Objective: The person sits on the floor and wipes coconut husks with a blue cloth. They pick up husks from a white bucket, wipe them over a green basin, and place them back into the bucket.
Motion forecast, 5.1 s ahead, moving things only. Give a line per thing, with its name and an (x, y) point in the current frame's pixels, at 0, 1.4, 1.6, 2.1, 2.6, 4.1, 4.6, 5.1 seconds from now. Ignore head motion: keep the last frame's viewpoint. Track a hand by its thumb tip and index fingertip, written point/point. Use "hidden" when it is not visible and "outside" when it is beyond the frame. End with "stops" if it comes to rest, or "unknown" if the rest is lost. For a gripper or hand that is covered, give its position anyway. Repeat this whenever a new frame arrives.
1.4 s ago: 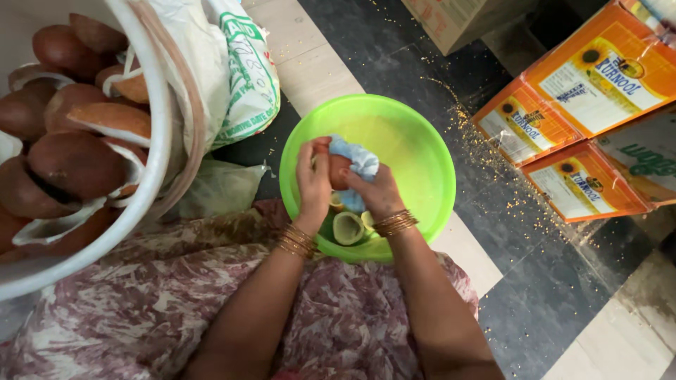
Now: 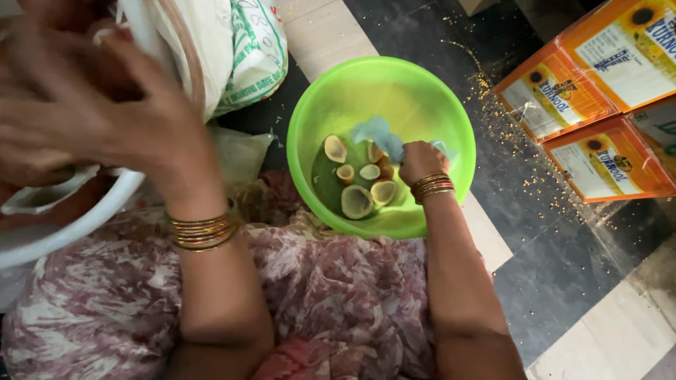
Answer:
light blue cloth: (380, 137) (434, 122) (368, 131) (375, 159) (364, 117) (355, 122) (369, 148) (394, 160)
round brown coconut half: (111, 69) (97, 172) stops
large coconut half with grey interior: (356, 201) (347, 149) (348, 152) (373, 114) (341, 132) hidden (346, 145) (136, 59)
left hand: (122, 44)/(52, 12) (350, 141)/(350, 140) (354, 146)/(359, 143) (354, 135)/(354, 129) (358, 134)/(353, 119) (340, 114)/(342, 114) (363, 149)/(362, 140) (196, 35)/outside
right hand: (401, 164)/(403, 159) (439, 118)/(454, 126) (366, 152)/(385, 123) (405, 112)/(387, 107) (374, 127)/(359, 119) (331, 186)/(333, 141) (333, 193)/(337, 166) (422, 164)/(425, 157)

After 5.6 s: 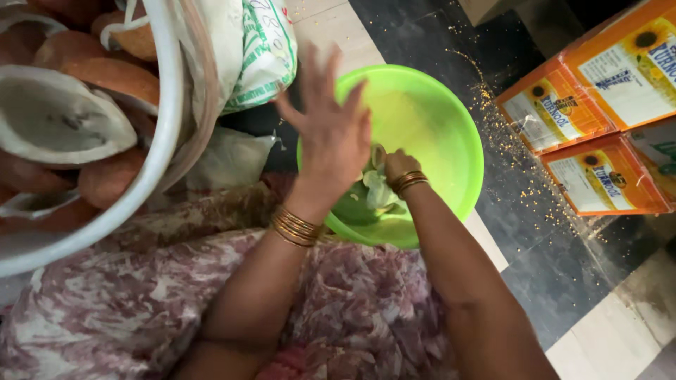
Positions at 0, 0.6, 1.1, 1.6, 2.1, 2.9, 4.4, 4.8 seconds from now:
light blue cloth: (378, 190) (378, 199) (428, 158) (356, 128) (407, 148) (383, 166) (352, 185) (348, 192)
large coconut half with grey interior: (63, 116) (63, 116) (63, 116) (63, 116) (63, 116) (63, 116) hidden (98, 122)
reddish-brown coconut half: hidden hidden (367, 167) (354, 168) (376, 155) (367, 141) hidden hidden
orange coconut wedge: (114, 80) (114, 80) (114, 80) (114, 80) (114, 80) (114, 80) hidden (112, 96)
left hand: (367, 117)/(362, 86) (355, 164)/(360, 160) (375, 174)/(365, 167) (360, 151)/(366, 144) (352, 135)/(368, 127) (364, 128)/(377, 129) unknown
right hand: (390, 170)/(389, 152) (374, 171)/(378, 162) (458, 144)/(455, 143) (365, 147)/(376, 129) (408, 142)/(406, 138) (358, 172)/(364, 153) (376, 197)/(372, 176) (369, 204)/(364, 183)

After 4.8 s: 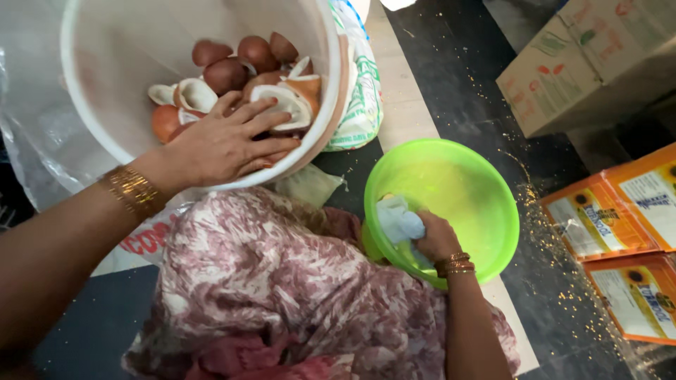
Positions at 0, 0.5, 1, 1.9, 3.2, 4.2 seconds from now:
light blue cloth: (399, 222) (401, 220) (398, 219) (481, 199) (471, 206) (444, 195)
large coconut half with grey interior: (280, 108) hidden hidden (198, 76) stops
small orange-brown coconut half: (401, 222) (401, 222) (401, 222) (401, 222) (452, 192) (433, 159)
left hand: (273, 167)/(298, 141) (233, 75)/(236, 53) (232, 162)/(264, 132) (384, 103)/(390, 97) (446, 184)/(441, 186) (420, 154)/(426, 152)
right hand: (415, 236)/(414, 218) (412, 238)/(408, 221) (412, 236)/(408, 219) (481, 221)/(496, 211) (483, 197)/(474, 186) (445, 199)/(449, 193)

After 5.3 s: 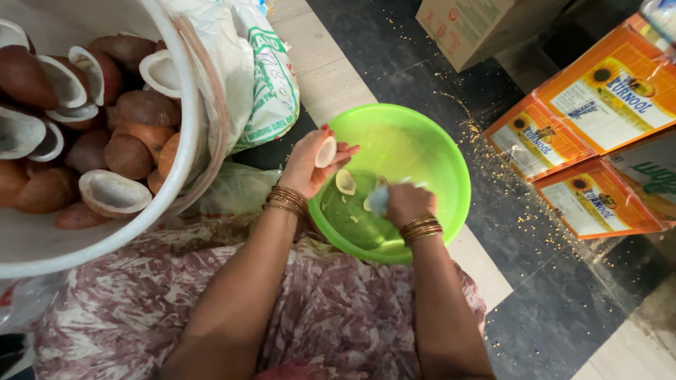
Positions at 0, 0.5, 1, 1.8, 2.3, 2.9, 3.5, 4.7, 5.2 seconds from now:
light blue cloth: (379, 198) (363, 170) (360, 164) (359, 171) (393, 192) (365, 144) (404, 147) (350, 178) (365, 157)
small orange-brown coconut half: (325, 152) (325, 141) (70, 207) stops
oval orange-brown coconut half: (345, 182) (345, 182) (345, 182) (360, 188) (371, 192) (347, 183) (363, 157) (338, 155) (329, 161)
left hand: (326, 132)/(335, 135) (343, 135)/(332, 133) (251, 78)/(209, 47) (337, 164)/(340, 152) (369, 201)/(373, 167) (351, 169)/(355, 165) (351, 164)/(356, 161) (344, 146)/(346, 146) (327, 142)/(337, 149)
right hand: (383, 204)/(376, 181) (369, 200)/(367, 175) (363, 183)/(366, 172) (352, 169)/(354, 167) (385, 188)/(388, 165) (355, 179)/(368, 149) (401, 156)/(416, 140) (342, 193)/(340, 182) (359, 179)/(368, 152)

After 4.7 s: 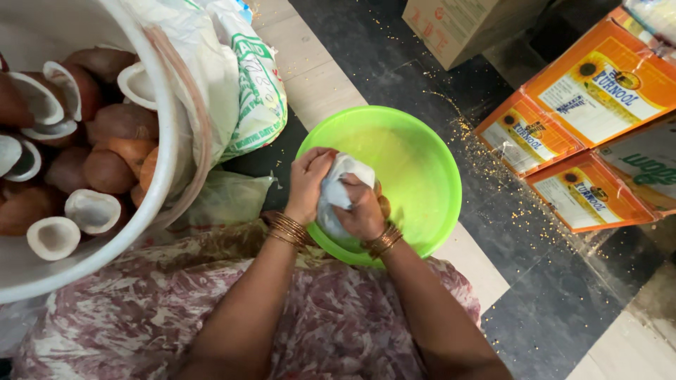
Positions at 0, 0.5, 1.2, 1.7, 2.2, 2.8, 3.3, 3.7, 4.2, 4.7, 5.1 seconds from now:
light blue cloth: (342, 188) (356, 167) (361, 185) (339, 152) (351, 183) (387, 182) (379, 206) (372, 230) (372, 230) (380, 230) (361, 188)
oval orange-brown coconut half: (330, 164) (321, 170) (312, 168) (315, 174) (319, 180) (282, 129) (104, 221) stops
left hand: (334, 157)/(336, 156) (317, 153)/(328, 159) (293, 137)/(322, 153) (320, 154)/(330, 172) (314, 150)/(325, 170) (305, 133)/(271, 113) (305, 150)/(288, 125) (331, 182)/(324, 174) (329, 185)/(324, 178) (330, 186)/(322, 177) (340, 173)/(344, 167)
right hand: (334, 204)/(332, 193) (351, 190)/(359, 162) (375, 192)/(374, 170) (341, 201)/(328, 190) (355, 195)/(360, 174) (403, 196)/(404, 191) (383, 197)/(382, 186) (367, 216)/(359, 208) (356, 218)/(354, 216) (355, 210)/(356, 205) (363, 178)/(355, 171)

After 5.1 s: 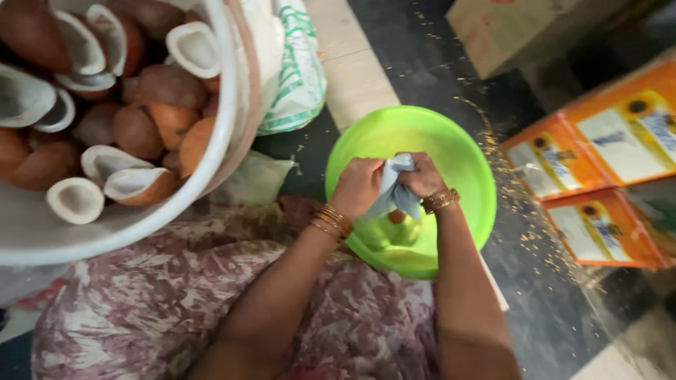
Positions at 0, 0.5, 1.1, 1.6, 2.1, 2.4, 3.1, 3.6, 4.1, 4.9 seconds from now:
light blue cloth: (393, 187) (430, 185) (404, 174) (390, 177) (395, 183) (422, 192) (443, 181) (397, 192) (411, 194) (433, 196)
small shallow coconut piece: hidden (394, 181) (399, 183) (367, 176) (381, 176) (390, 176) (367, 117) (161, 163) stops
left hand: (380, 170)/(385, 163) (392, 190)/(397, 184) (393, 189)/(399, 185) (376, 166)/(379, 167) (385, 172)/(391, 165) (391, 178)/(398, 158) (379, 140)/(380, 108) (338, 100)/(316, 61) (386, 180)/(383, 170) (375, 167)/(378, 162)
right hand: (397, 177)/(390, 169) (463, 173)/(463, 162) (415, 156)/(413, 163) (386, 183)/(398, 167) (383, 189)/(394, 172) (429, 196)/(431, 182) (452, 188)/(448, 178) (409, 209)/(406, 194) (392, 200)/(392, 194) (402, 193)/(404, 187)

